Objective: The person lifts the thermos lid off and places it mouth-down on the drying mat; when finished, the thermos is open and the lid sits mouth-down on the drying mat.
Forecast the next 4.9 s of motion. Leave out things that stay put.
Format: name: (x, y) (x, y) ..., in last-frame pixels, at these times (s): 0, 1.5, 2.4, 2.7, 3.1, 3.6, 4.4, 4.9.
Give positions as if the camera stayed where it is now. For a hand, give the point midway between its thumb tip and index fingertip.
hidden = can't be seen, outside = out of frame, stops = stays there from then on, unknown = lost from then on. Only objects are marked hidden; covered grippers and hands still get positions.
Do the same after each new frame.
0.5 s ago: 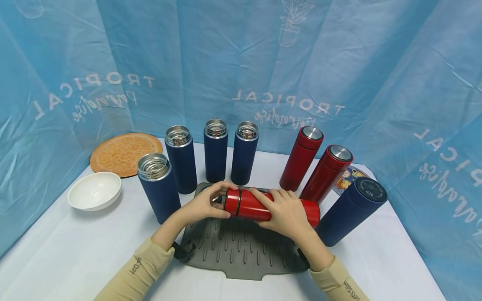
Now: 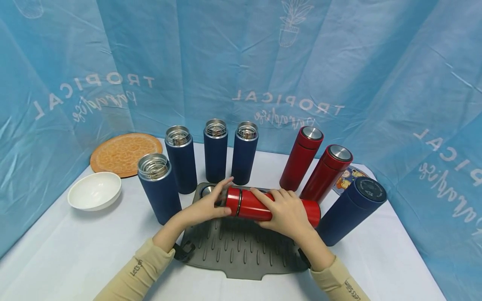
glossy red thermos body: (279, 208) (279, 194) (281, 153) (275, 152) stops
red thermos lid with steel top: (233, 201) (208, 224) stops
left hand: (229, 192) (208, 221) (207, 226) stops
right hand: (250, 206) (260, 188) (275, 145) (269, 144) (267, 148) (269, 145) (290, 146) (299, 147)

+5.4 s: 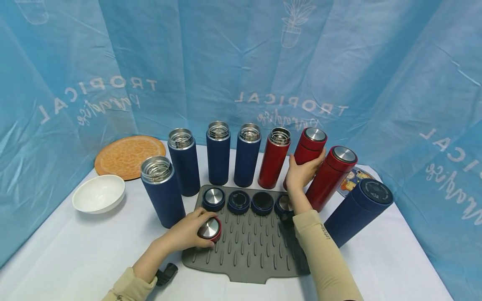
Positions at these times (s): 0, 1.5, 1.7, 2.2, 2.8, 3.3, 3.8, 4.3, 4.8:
matte red thermos body: (304, 161) (288, 187) (285, 195) (282, 205) stops
matte red thermos lid with steel top: (314, 138) (252, 168) (239, 184) (231, 203) stops
left hand: (212, 228) (214, 225) (217, 214) (228, 205) (227, 206) (227, 203) (228, 200) (228, 197) (226, 196)
right hand: (303, 150) (262, 175) (251, 187) (242, 204) stops

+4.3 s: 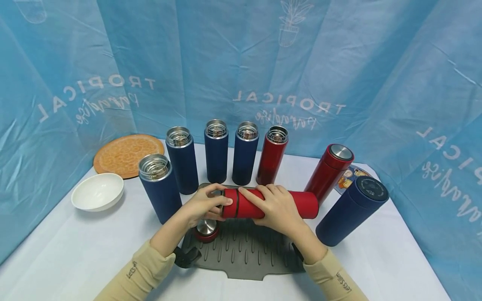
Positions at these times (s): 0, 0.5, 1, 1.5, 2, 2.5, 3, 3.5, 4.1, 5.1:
matte red thermos body: (277, 204) (276, 204) (276, 204) (277, 202) (279, 203) (278, 202) (279, 204) (279, 203) (279, 203) (285, 197)
left hand: (226, 195) (224, 194) (223, 193) (225, 185) (226, 200) (224, 186) (228, 202) (227, 190) (227, 204) (225, 202)
right hand: (241, 204) (240, 204) (240, 205) (241, 203) (244, 203) (242, 203) (243, 204) (243, 205) (242, 204) (255, 189)

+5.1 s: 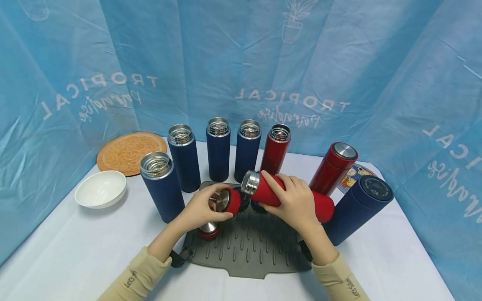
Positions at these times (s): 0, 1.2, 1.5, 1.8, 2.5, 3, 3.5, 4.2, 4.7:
matte red thermos body: (287, 196) (285, 177) (302, 163) (302, 157) stops
matte red thermos lid with steel top: (227, 201) (239, 231) stops
left hand: (227, 200) (237, 230) stops
right hand: (257, 188) (277, 170) (296, 155) (298, 145) (300, 144) (303, 143) (302, 143) (322, 150) (332, 160)

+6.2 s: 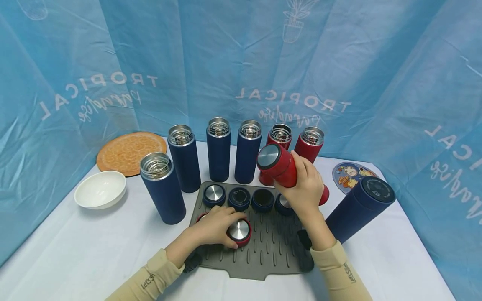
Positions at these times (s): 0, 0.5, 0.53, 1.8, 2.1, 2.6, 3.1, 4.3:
glossy red thermos body: (298, 180) (292, 194) (292, 195) (288, 194) (290, 195) stops
red thermos lid with steel top: (272, 159) (248, 186) (246, 188) (238, 199) stops
left hand: (238, 231) (236, 196) (236, 196) (237, 196) (237, 204) (235, 200) (230, 185) (236, 191)
right hand: (278, 165) (257, 187) (256, 189) (249, 197) stops

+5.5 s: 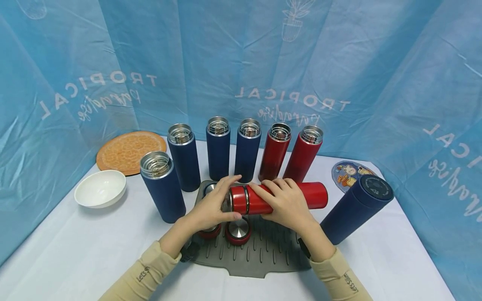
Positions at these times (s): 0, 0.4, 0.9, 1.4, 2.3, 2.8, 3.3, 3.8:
glossy red thermos body: (288, 197) (288, 198) (287, 197) (302, 178) (328, 174) stops
red thermos lid with steel top: (238, 200) (239, 200) (234, 198) (231, 199) (251, 220) (266, 228) (269, 231) (269, 233)
left hand: (239, 194) (235, 205) (233, 197) (231, 197) (249, 218) (265, 227) (266, 229) (267, 231)
right hand: (251, 199) (251, 199) (253, 196) (288, 166) (328, 162) (330, 162) (332, 161) (328, 156)

